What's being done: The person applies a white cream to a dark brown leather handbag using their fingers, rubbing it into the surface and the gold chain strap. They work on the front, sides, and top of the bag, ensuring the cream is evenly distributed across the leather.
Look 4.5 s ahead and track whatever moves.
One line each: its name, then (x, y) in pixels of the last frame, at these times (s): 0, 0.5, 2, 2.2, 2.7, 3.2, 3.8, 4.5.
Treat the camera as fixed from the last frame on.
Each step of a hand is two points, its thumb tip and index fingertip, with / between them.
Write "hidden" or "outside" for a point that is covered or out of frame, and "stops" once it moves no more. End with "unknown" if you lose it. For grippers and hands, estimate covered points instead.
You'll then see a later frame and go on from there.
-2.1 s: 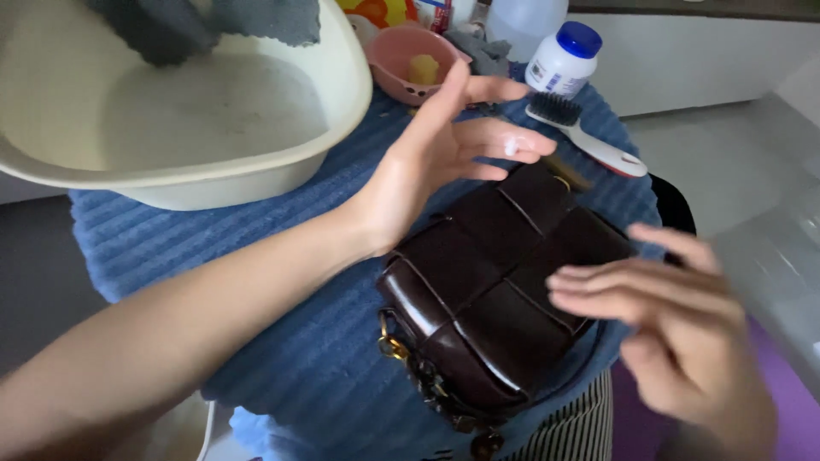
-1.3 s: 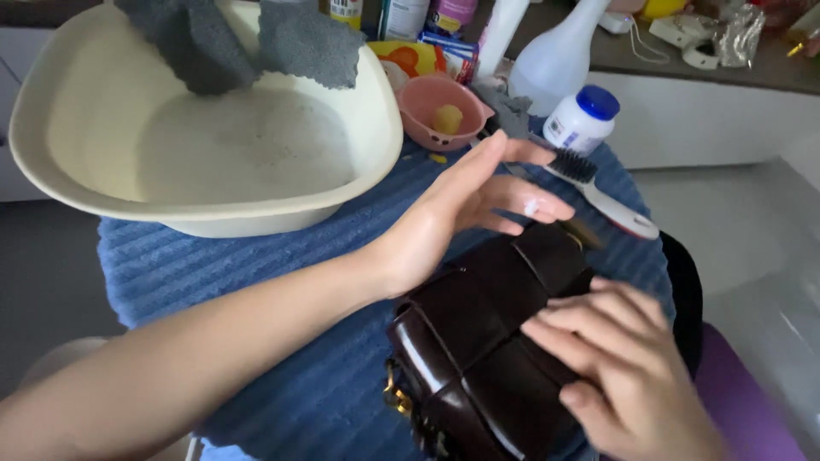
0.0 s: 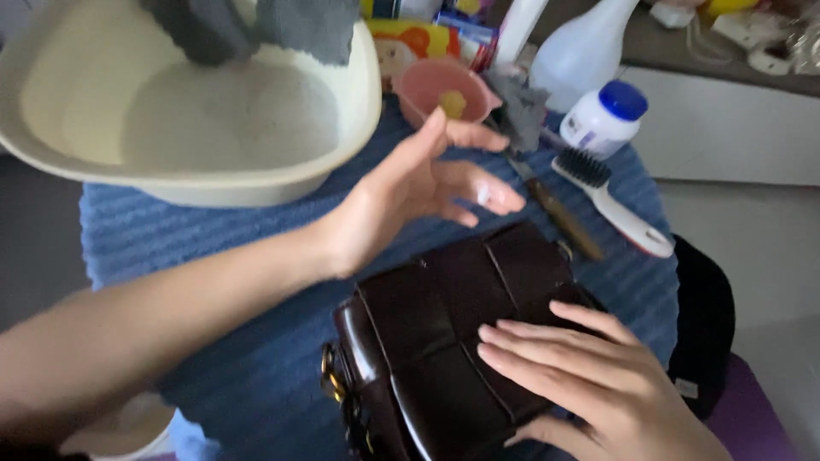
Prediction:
dark brown leather handbag with chain strap: (468, 348) (469, 352) (484, 343) stops
left hand: (436, 116)/(508, 153) (439, 136)/(505, 164) (282, 307)/(435, 309) (271, 318)/(428, 322) (190, 358)/(322, 309) (214, 388)/(318, 313) (200, 364)/(291, 312) (205, 367)/(297, 313)
right hand: (507, 414)/(479, 346) (499, 431)/(489, 387) outside/(530, 397) outside/(556, 387) outside/(501, 425) outside/(502, 447) outside outside/(416, 389)

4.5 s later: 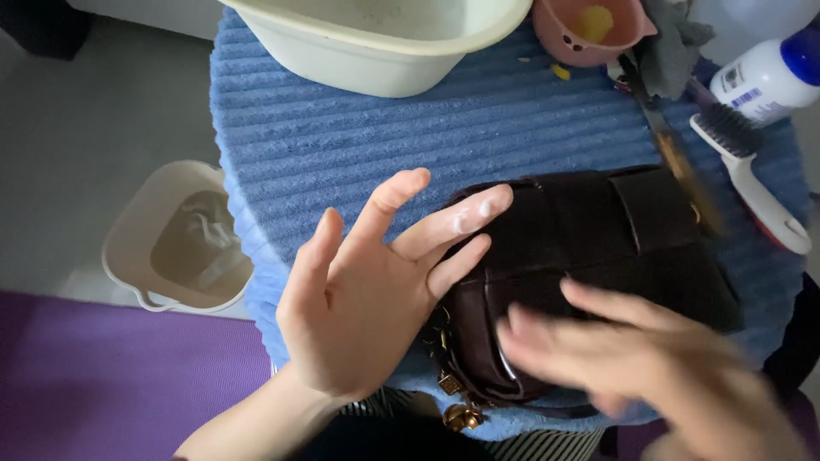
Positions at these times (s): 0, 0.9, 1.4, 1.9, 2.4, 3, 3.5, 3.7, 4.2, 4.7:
left hand: (339, 210)/(432, 182) (340, 220)/(422, 184) (352, 224)/(421, 187) (356, 230)/(417, 190) (354, 231)/(416, 189) (357, 230)/(418, 188) (351, 232)/(412, 187) (346, 232)/(407, 188) (346, 235)/(403, 190) (342, 235)/(401, 193)
right hand: (588, 429)/(514, 298) outside/(566, 310) outside/(528, 334) outside/(555, 317) (643, 360)/(544, 265) (640, 433)/(543, 326) (502, 442)/(496, 302) (515, 417)/(526, 293) outside/(515, 335) (559, 334)/(556, 281)

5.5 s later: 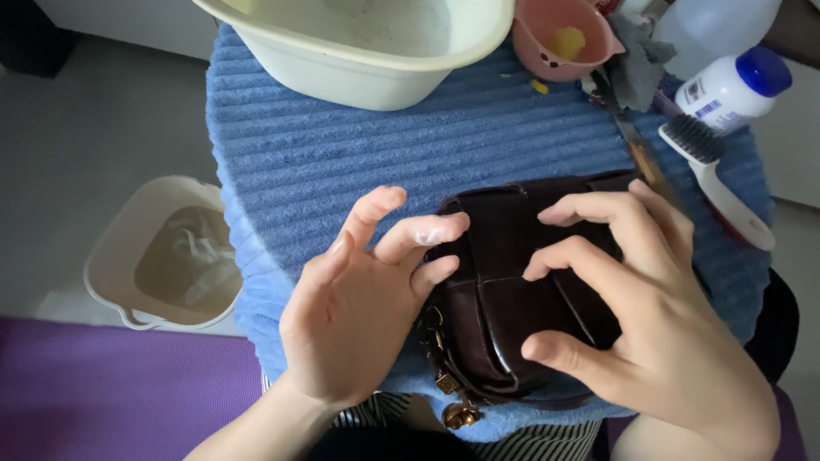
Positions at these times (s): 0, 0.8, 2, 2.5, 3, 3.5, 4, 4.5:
right hand: (525, 344)/(535, 281) (545, 406)/(512, 299) (555, 459)/(519, 319) (501, 394)/(506, 288) (532, 413)/(488, 286) (484, 424)/(507, 329) (497, 443)/(509, 345) (443, 326)/(480, 215)

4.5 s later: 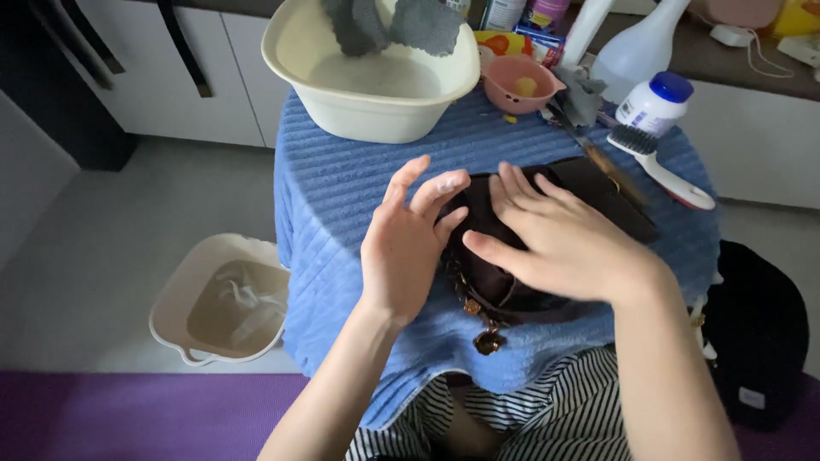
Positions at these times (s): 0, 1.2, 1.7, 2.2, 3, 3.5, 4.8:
dark brown leather handbag with chain strap: (538, 236) (548, 243) (538, 239) (561, 239) (534, 242) (554, 230) (534, 196)
left hand: (402, 190)/(426, 165) (404, 191)/(429, 164) (406, 199)/(426, 173) (415, 209)/(433, 182) (415, 218)/(432, 187) (412, 220)/(431, 188) (409, 211)/(427, 181)
right hand: (468, 245)/(482, 184) (493, 250)/(459, 199) (553, 186)/(580, 141) (524, 297)/(491, 216) (572, 300)/(586, 209) (513, 314)/(497, 224) (563, 205)/(583, 164)

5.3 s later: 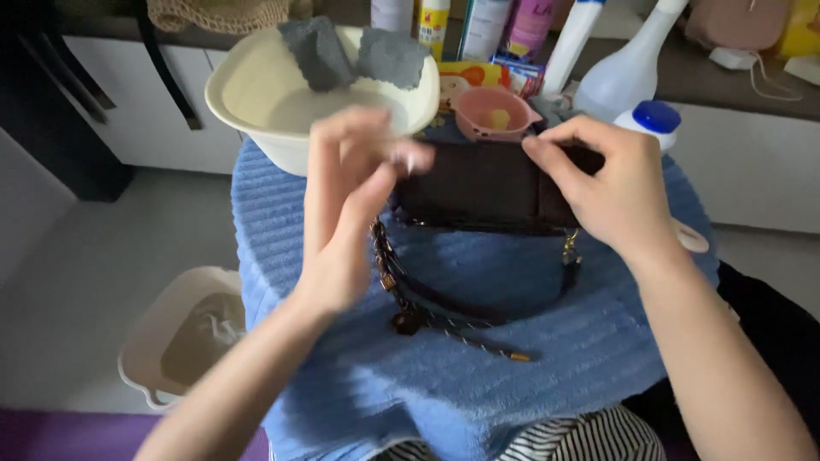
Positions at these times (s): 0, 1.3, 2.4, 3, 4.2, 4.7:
dark brown leather handbag with chain strap: (493, 187) (469, 145) (478, 145) (464, 144) stops
left hand: (379, 173)/(382, 127) (401, 58)/(413, 17) (404, 62)/(413, 20) (413, 75)/(429, 39) (407, 75)/(418, 32) (401, 74)/(415, 29)
right hand: (528, 145)/(529, 148) (399, 191)/(441, 132) (378, 290)/(357, 295) (484, 146)/(504, 113) (447, 173)/(452, 132) (439, 184)/(437, 142)

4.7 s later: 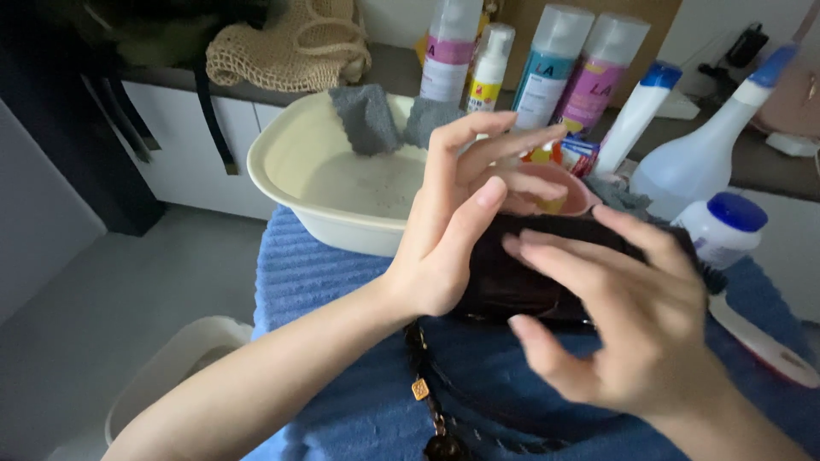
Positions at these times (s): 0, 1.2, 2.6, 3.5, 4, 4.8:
left hand: (495, 185)/(510, 128) (494, 185)/(514, 131) (487, 185)/(501, 128) (474, 178)/(501, 120) (488, 200)/(521, 143) (492, 203)/(524, 146)
right hand: (520, 313)/(521, 259) (498, 304)/(479, 279) (471, 303)/(481, 226) (506, 324)/(470, 294) (570, 254)/(574, 228) (627, 305)/(623, 284)

